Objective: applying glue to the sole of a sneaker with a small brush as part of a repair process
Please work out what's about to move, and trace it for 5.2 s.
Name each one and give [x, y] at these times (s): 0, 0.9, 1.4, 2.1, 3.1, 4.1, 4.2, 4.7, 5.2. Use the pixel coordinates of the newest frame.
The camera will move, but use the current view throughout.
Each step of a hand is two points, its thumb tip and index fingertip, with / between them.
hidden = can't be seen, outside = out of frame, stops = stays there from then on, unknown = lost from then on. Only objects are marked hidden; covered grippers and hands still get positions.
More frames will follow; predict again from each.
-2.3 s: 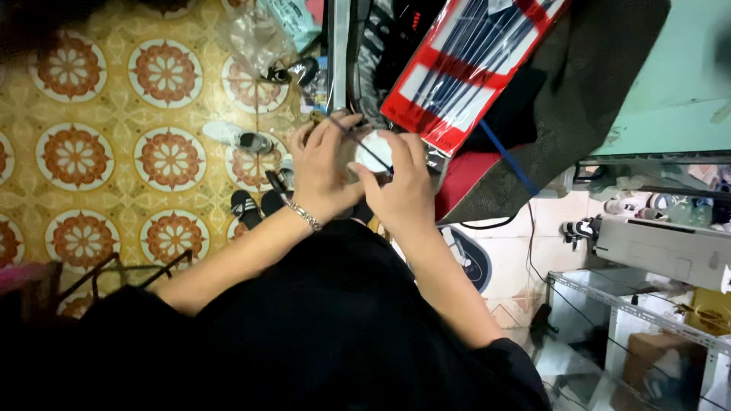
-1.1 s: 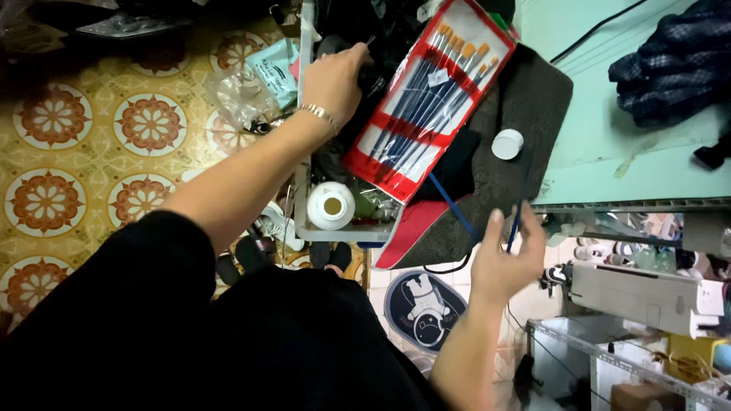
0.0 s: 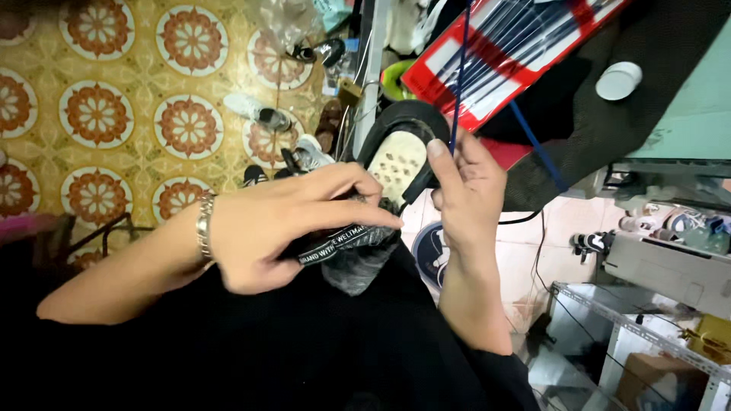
thin blue paintbrush: [460, 80] [576, 195] [517, 173] [439, 141] [514, 164] [423, 163] [423, 157] [422, 155] [424, 146]
black and grey sneaker: [383, 200] [315, 173] [258, 138] [214, 119] [254, 126] [225, 134] [214, 131] [214, 129] [228, 131]
left hand: [289, 264]/[392, 221] [337, 227]/[333, 137] [311, 207]/[292, 126] [310, 204]/[290, 122] [324, 204]/[309, 123] [316, 207]/[309, 127] [312, 207]/[309, 126] [309, 205]/[308, 127] [310, 212]/[313, 130]
right hand: [436, 144]/[437, 121] [571, 196]/[548, 191] [473, 150]/[496, 159] [417, 130]/[418, 130] [550, 162]/[550, 159] [467, 156]/[474, 152] [465, 147]/[472, 146] [464, 147]/[475, 152] [471, 126]/[476, 134]

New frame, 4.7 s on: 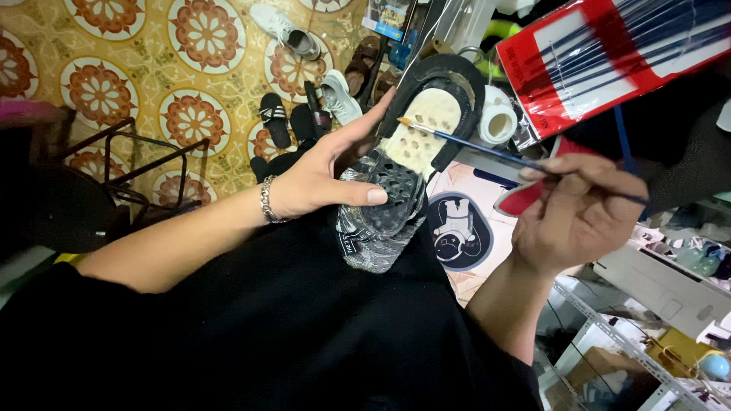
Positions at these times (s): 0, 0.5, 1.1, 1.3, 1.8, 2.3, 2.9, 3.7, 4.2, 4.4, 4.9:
thin blue paintbrush: [520, 161] [531, 154] [535, 150] [561, 125] [559, 134] [557, 133] [570, 147] [558, 182] [538, 199] [551, 172] [546, 168]
left hand: [383, 193]/[393, 97] [383, 202]/[402, 104] [381, 201]/[401, 106] [383, 203]/[403, 101] [383, 206]/[403, 109] [381, 209]/[405, 107] [384, 208]/[404, 107] [388, 206]/[402, 104] [388, 200]/[393, 98] stops
right hand: [577, 165]/[591, 176] [601, 147]/[609, 160] [605, 140]/[611, 159] [643, 131]/[648, 141] [640, 138]/[643, 147] [635, 138]/[636, 152] [641, 162]/[648, 173] [599, 182]/[612, 200] [574, 225]/[582, 219] [587, 189]/[598, 204] [588, 191]/[593, 200]

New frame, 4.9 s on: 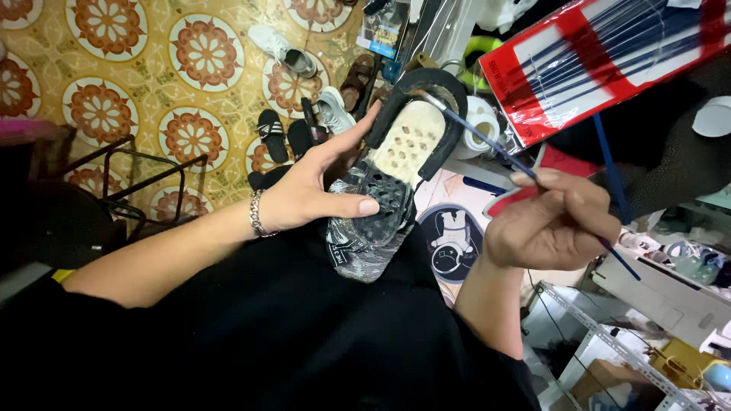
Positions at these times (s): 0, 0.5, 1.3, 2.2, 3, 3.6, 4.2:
thin blue paintbrush: [527, 171] [531, 174] [603, 221] [582, 177] [529, 189] [505, 187] [516, 190]
left hand: [374, 205]/[378, 110] [374, 204]/[376, 109] [377, 195]/[372, 107] [378, 193]/[376, 115] [385, 194]/[383, 114] [390, 196]/[382, 110] [391, 192]/[384, 107]
right hand: [567, 192]/[572, 201] [571, 194]/[576, 207] [662, 263]/[655, 229] [614, 175]/[617, 178] [573, 215]/[571, 206] [532, 197]/[535, 205] [542, 205]/[543, 210]

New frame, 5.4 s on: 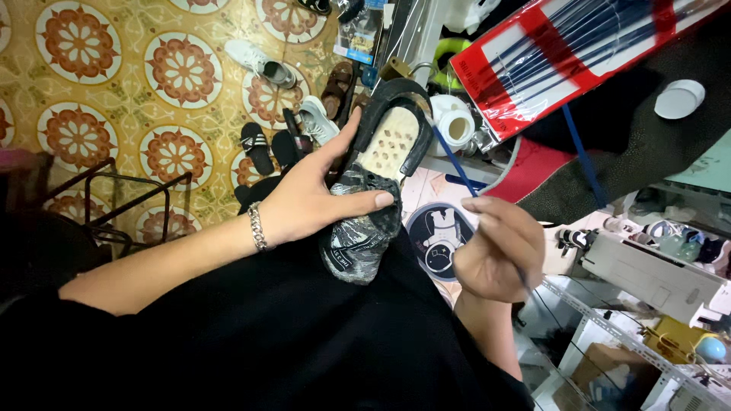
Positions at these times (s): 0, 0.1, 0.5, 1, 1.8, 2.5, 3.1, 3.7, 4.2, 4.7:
thin blue paintbrush: [475, 196] [469, 202] [452, 210] [454, 215] [463, 214] [476, 206] [476, 209] [473, 200] [472, 202] [463, 213]
right hand: [472, 219]/[481, 220] [466, 223]/[464, 228] [451, 253]/[447, 236] [446, 261]/[450, 240] [457, 246]/[465, 238] [473, 234]/[481, 233] [486, 218]/[485, 225] [481, 221]/[490, 228] [470, 220]/[475, 224] [460, 236]/[465, 234]

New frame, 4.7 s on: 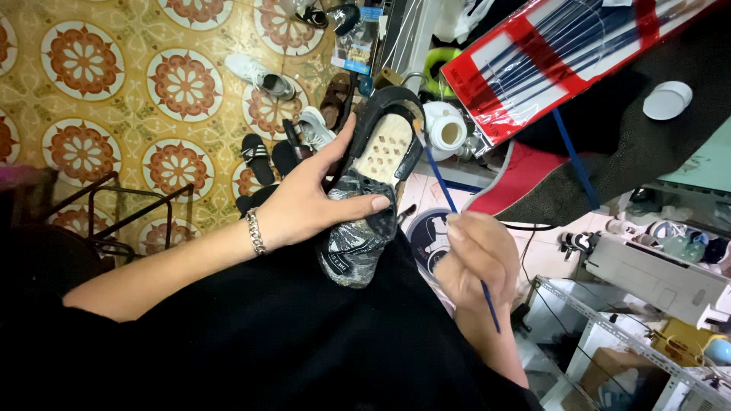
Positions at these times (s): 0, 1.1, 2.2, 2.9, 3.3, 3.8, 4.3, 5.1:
thin blue paintbrush: [456, 216] [558, 210] [580, 202] [529, 191] [519, 200] [526, 198] [524, 200] [513, 223]
left hand: [380, 204]/[355, 117] [377, 209]/[352, 119] [372, 215]/[347, 124] [374, 224]/[349, 124] stops
right hand: [454, 238]/[459, 236] [586, 213]/[591, 210] [618, 205]/[623, 197] [551, 177]/[552, 181] [545, 186]/[545, 191] [558, 189]/[561, 193] [546, 191]/[553, 202] [525, 212]/[531, 228]

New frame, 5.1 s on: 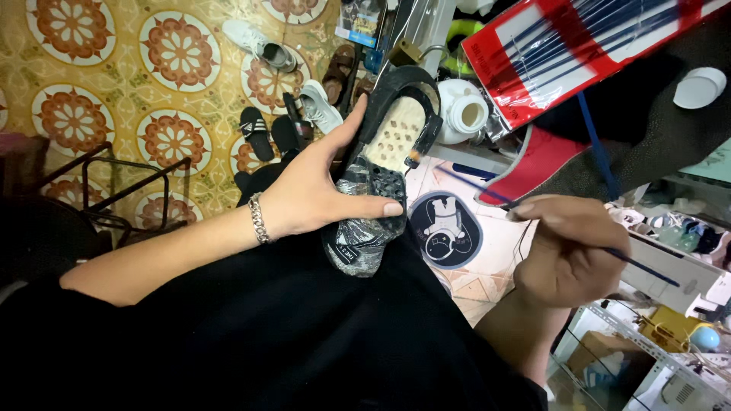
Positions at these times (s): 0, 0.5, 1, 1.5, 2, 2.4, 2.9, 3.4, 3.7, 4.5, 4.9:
thin blue paintbrush: [535, 215] [538, 199] [532, 209] [585, 184] [521, 124] [607, 159] [600, 165] [493, 138] [476, 150] [485, 163] [499, 155]
left hand: [391, 209]/[364, 97] [388, 210]/[363, 99] [385, 202]/[362, 99] [373, 193]/[359, 102] [375, 213]/[370, 121] [368, 209]/[372, 140] [361, 204]/[372, 139] [361, 203]/[376, 142] [363, 202]/[379, 140] stops
right hand: [548, 204]/[555, 221] [558, 195]/[562, 209] [546, 199]/[548, 217] [616, 175]/[614, 179] [495, 105]/[497, 105] [666, 158]/[668, 153] [675, 169]/[675, 172] [535, 130]/[544, 134] [520, 138]/[531, 144] [532, 153]/[537, 161] [553, 162]/[553, 171]

